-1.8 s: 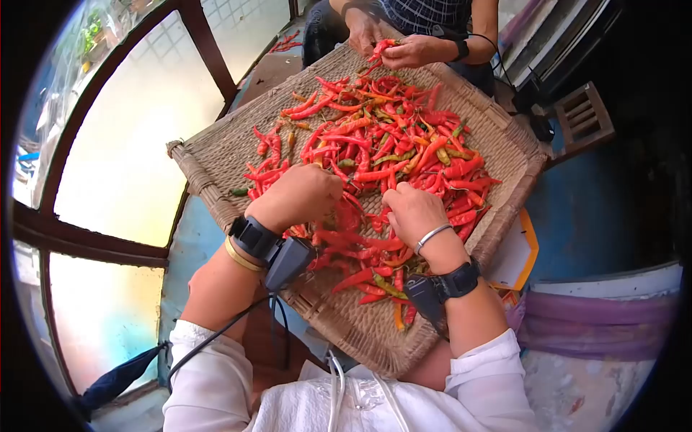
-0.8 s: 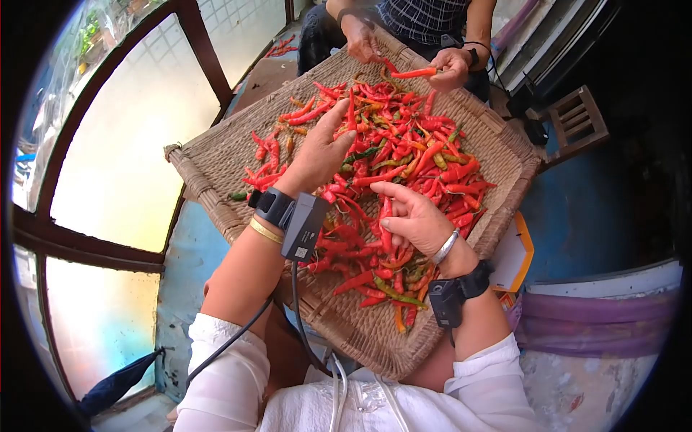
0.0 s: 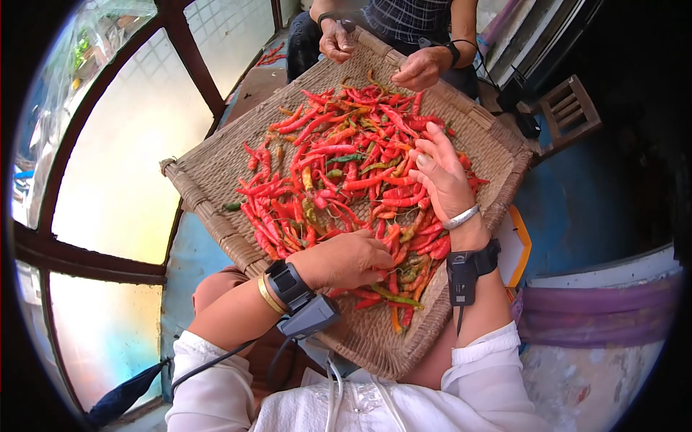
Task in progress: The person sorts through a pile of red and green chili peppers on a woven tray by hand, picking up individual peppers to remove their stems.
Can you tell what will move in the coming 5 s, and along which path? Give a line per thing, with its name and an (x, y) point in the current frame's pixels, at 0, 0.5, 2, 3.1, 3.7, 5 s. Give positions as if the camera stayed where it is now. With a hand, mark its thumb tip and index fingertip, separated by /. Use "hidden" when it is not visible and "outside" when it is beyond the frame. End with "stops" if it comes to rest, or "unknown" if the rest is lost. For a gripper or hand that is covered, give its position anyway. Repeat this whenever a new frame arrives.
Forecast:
short yellow-green chili pepper: (310, 210) (310, 210) (334, 178) hidden hidden hidden
plump red chili pepper: hidden hidden hidden (378, 213) (400, 131) hidden
left hand: (376, 281)/(392, 264) (359, 281)/(369, 265) (340, 194)/(337, 199) (372, 229)/(373, 221) (365, 238)/(355, 230) (367, 234)/(372, 216)
right hand: (422, 155)/(424, 131) (410, 194)/(416, 163) (365, 221)/(365, 232) (389, 195)/(381, 195) (425, 150)/(416, 152) (378, 235)/(361, 198)

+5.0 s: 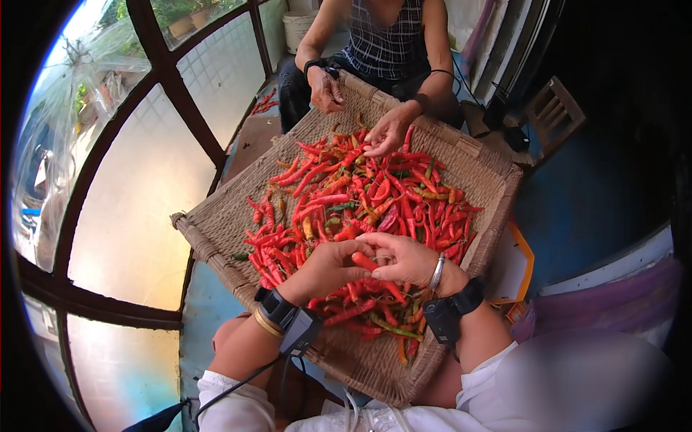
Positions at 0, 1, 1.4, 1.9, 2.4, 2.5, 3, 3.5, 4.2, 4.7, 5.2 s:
tapered red chili pepper: (375, 273) (353, 256) (386, 180) hidden hidden hidden hidden hidden hidden hidden hidden
yellow-orange chili pepper: hidden hidden hidden hidden (344, 236) (351, 231) (358, 227) (365, 223) stops
left hand: (367, 276)/(370, 259) (359, 255)/(358, 257) (353, 257)/(347, 239) (358, 274)/(352, 256) (348, 274)/(342, 257) (347, 271)/(342, 254) (363, 262)/(365, 242) (363, 266)/(362, 258) (355, 251)/(363, 248) (345, 254)/(341, 243) (347, 255)/(341, 245)
right hand: (376, 276)/(358, 244) (358, 240)/(352, 235) (418, 181)/(412, 174) (377, 255)/(372, 240) (372, 235)/(364, 226) (374, 227)/(367, 212) (364, 251)/(362, 241) (363, 246)/(363, 223) (366, 233)/(370, 236) (369, 228)/(367, 216) (361, 256)/(352, 233)

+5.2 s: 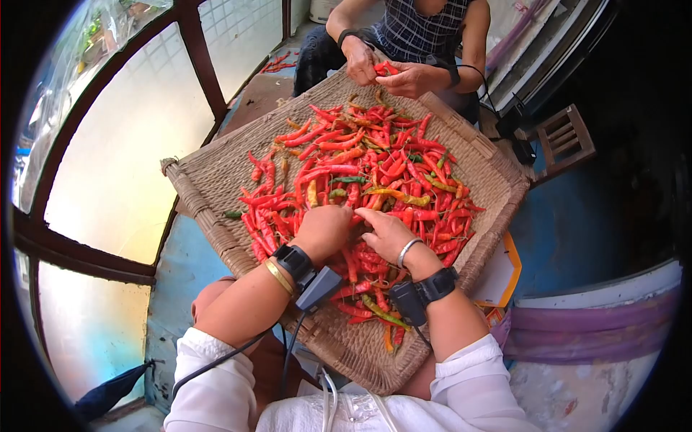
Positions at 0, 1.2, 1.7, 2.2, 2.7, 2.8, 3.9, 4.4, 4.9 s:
orange chili pepper: hidden hidden hidden hidden (376, 208) (352, 155) hidden hidden hidden
left hand: (349, 230)/(344, 219) (341, 251)/(335, 247) (337, 232)/(337, 229) (351, 224)/(357, 206) (363, 236)/(357, 242) (359, 199)/(360, 199) (350, 218)/(347, 213) (333, 132)/(332, 121) (371, 253)/(371, 238)
right hand: (364, 234)/(358, 208) (385, 257)/(386, 243) (372, 259)/(368, 242) (368, 248)/(359, 231) (410, 200)/(407, 191) (407, 229)/(404, 214) (386, 262)/(390, 256) (370, 271)/(371, 271) (380, 243)/(376, 249)

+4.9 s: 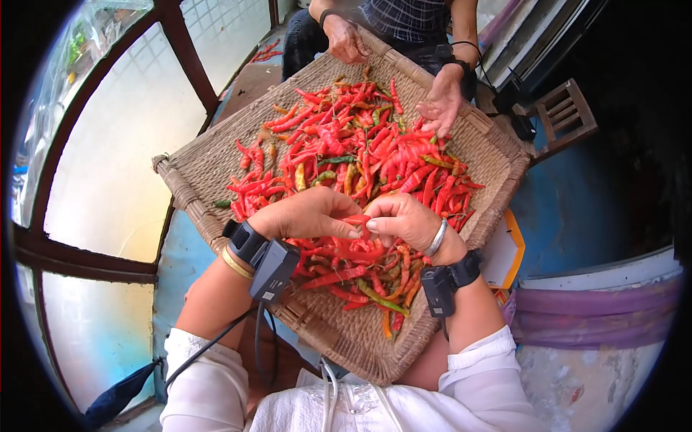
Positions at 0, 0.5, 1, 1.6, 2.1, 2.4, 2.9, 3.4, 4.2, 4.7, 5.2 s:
red chili pepper: (356, 221) (333, 143) hidden hidden hidden hidden hidden hidden hidden hidden hidden
red chili pepper: hidden (342, 254) (355, 230) hidden hidden hidden hidden hidden hidden hidden hidden
curved red chili pepper: hidden hidden hidden hidden hidden hidden (367, 164) (365, 187) hidden hidden hidden
long yellow-green chili pepper: hidden hidden hidden hidden hidden hidden hidden hidden (397, 197) (390, 207) (355, 231)
left hand: (358, 235)/(359, 220) (324, 138)/(316, 127) (349, 244)/(343, 235) (357, 273)/(363, 262) (344, 253)/(342, 241) (340, 231)/(337, 224) (331, 205)/(329, 204) (358, 223)/(356, 232) (314, 154)/(308, 138) (307, 227)/(302, 214) (343, 236)/(345, 216)
right hand: (368, 224)/(365, 231) (365, 254)/(362, 239) (375, 237)/(376, 230) (395, 207)/(394, 203) (373, 193)/(376, 190) (350, 198)/(353, 194) (376, 184)/(374, 194) (354, 196)/(354, 197) (412, 205)/(419, 182) (400, 207)/(408, 196) (357, 225)/(362, 221)

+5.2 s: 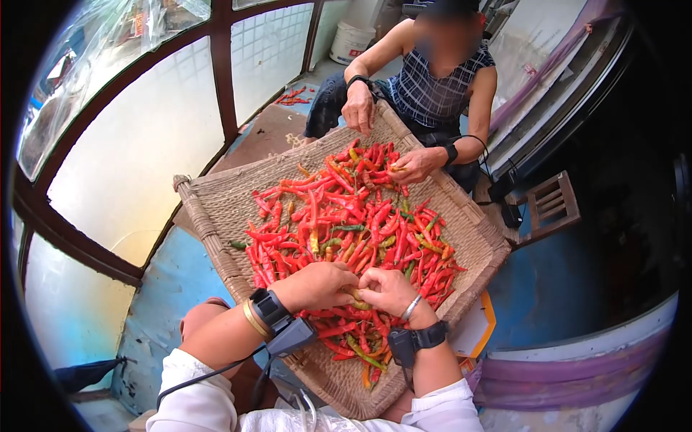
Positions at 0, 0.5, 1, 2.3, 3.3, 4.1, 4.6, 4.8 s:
long yellow-green chili pepper: (357, 296) (367, 293) (367, 285) (363, 239) stops
left hand: (349, 300)/(353, 284) (358, 302)/(359, 292) (349, 290)/(352, 282) (334, 329)/(334, 314) (329, 310)/(325, 306) (359, 266)/(357, 272) (338, 290)/(338, 277) (339, 294)/(342, 278)
right hand: (360, 292)/(365, 289) (368, 284)/(366, 273) (369, 289)/(364, 283) (355, 321)/(357, 304) (351, 310)/(344, 288) (370, 264)/(362, 260) (404, 242)/(408, 227) (383, 257)/(395, 228)

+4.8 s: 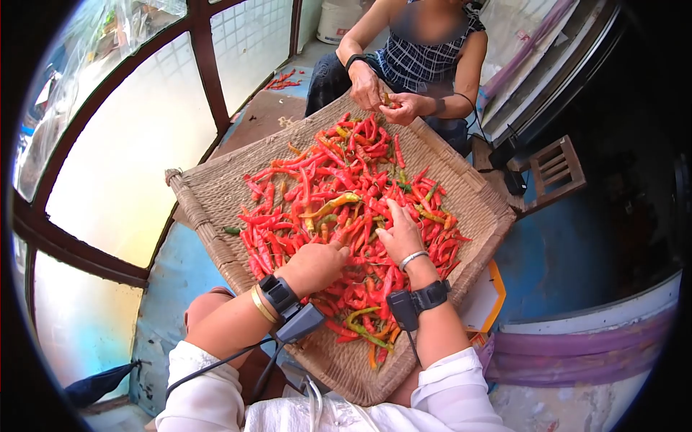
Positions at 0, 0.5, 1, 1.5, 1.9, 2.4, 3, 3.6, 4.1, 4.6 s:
thick red chili pepper: hidden (373, 217) (341, 232) hidden hidden hidden hidden hidden hidden hidden
thick red chili pepper: hidden hidden hidden (370, 233) (359, 246) hidden hidden hidden hidden hidden
red chili pepper: hidden hidden hidden hidden hidden hidden hidden hidden (349, 284) (363, 267)
left hand: (336, 273)/(339, 255) (338, 281)/(335, 269) (359, 239)/(364, 241) (345, 297)/(333, 292) (350, 273)/(341, 273) (345, 284)/(345, 279) (322, 267)/(317, 257) (334, 284)/(329, 278) (345, 292)/(337, 280) (365, 285)/(361, 285)
right hand: (380, 230)/(390, 199) (376, 232)/(383, 226) (357, 267)/(354, 263) (369, 249)/(374, 257) (382, 218)/(379, 206) (356, 284)/(354, 276) (390, 261)/(395, 243) (374, 287)/(377, 278) (362, 295)/(353, 282) (366, 259)/(363, 239)

